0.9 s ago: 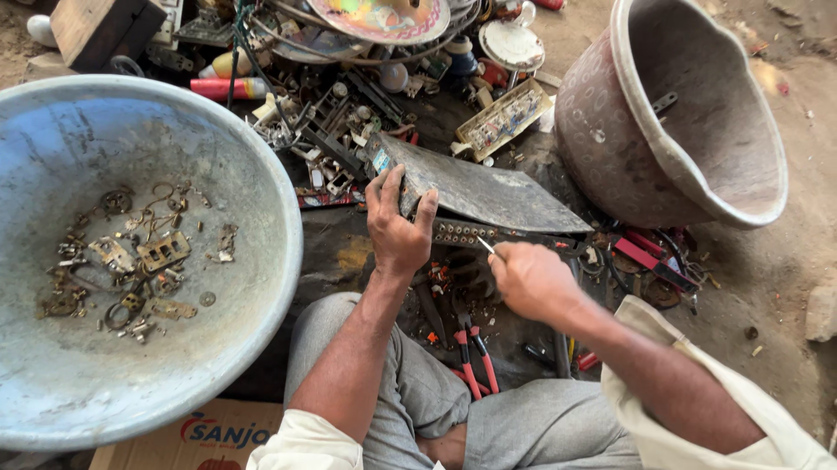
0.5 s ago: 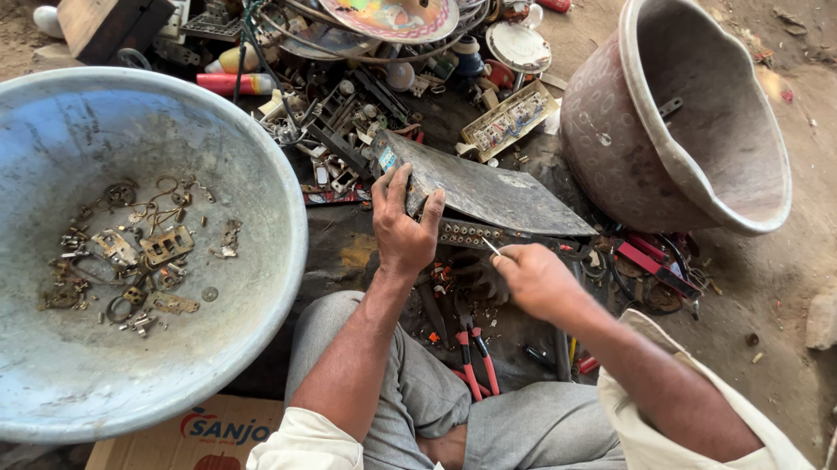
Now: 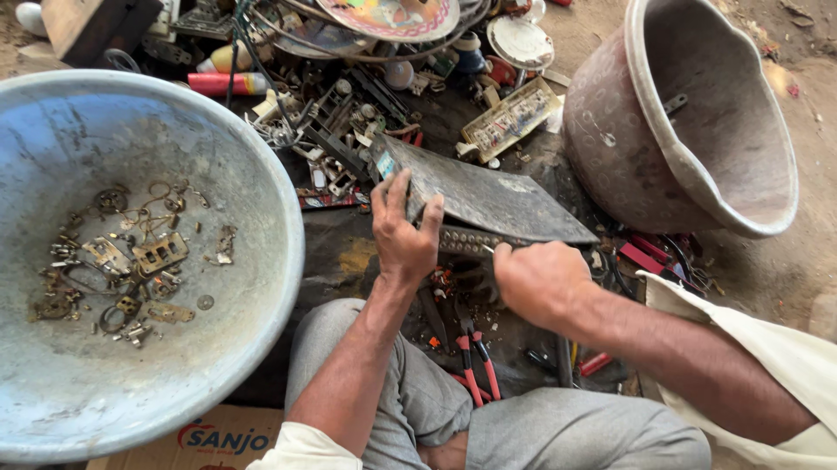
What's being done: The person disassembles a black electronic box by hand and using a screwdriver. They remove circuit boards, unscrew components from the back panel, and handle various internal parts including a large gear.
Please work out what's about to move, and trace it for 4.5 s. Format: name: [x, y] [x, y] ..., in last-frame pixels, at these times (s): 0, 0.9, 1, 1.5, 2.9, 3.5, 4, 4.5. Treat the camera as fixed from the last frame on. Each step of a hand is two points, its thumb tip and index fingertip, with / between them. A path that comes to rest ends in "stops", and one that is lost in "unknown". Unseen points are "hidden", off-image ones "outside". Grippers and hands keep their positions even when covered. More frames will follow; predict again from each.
black electronic box: [476, 205] [476, 199] [480, 198] [482, 198] [488, 198] [492, 199] stops
green-handled screwdriver: [500, 255] [492, 244] [499, 246] [499, 250] [525, 221] [538, 220] [535, 213] [530, 210]
left hand: [436, 199]/[404, 171] [438, 190]/[404, 163] [438, 191]/[404, 164] [440, 189]/[406, 163] [434, 174]/[403, 160] [434, 181]/[412, 157] [439, 181]/[416, 158] [452, 180]/[444, 154]
right hand: [514, 275]/[515, 255] [503, 265]/[500, 245] [501, 256]/[504, 249] [505, 263]/[508, 241] [548, 200]/[537, 211] [538, 218]/[542, 201] [543, 226]/[537, 198] [530, 221]/[536, 210]

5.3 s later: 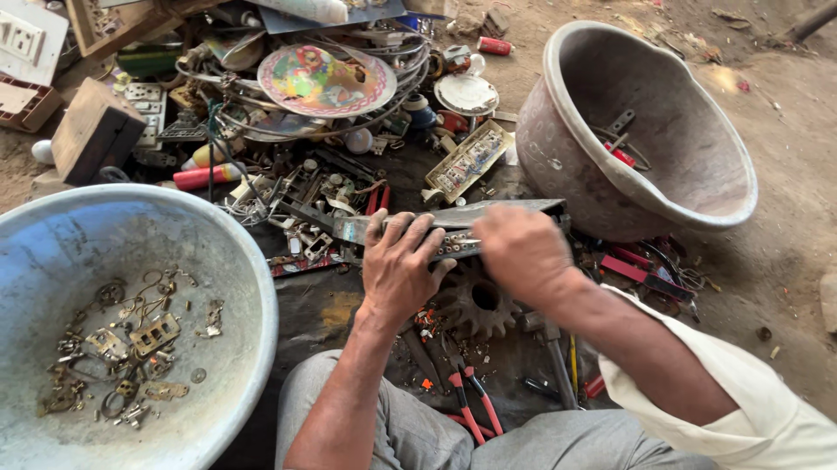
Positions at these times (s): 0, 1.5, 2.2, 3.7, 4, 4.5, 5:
green-handled screwdriver: [484, 240] [502, 234] [496, 247] [499, 226] [544, 219] [474, 251] [495, 247]
right hand: [491, 243]/[492, 234] [502, 240]/[519, 222] [498, 252]/[500, 233] [501, 229]/[503, 196] [515, 222]/[523, 191] [458, 254]/[459, 244] [480, 254]/[474, 236]

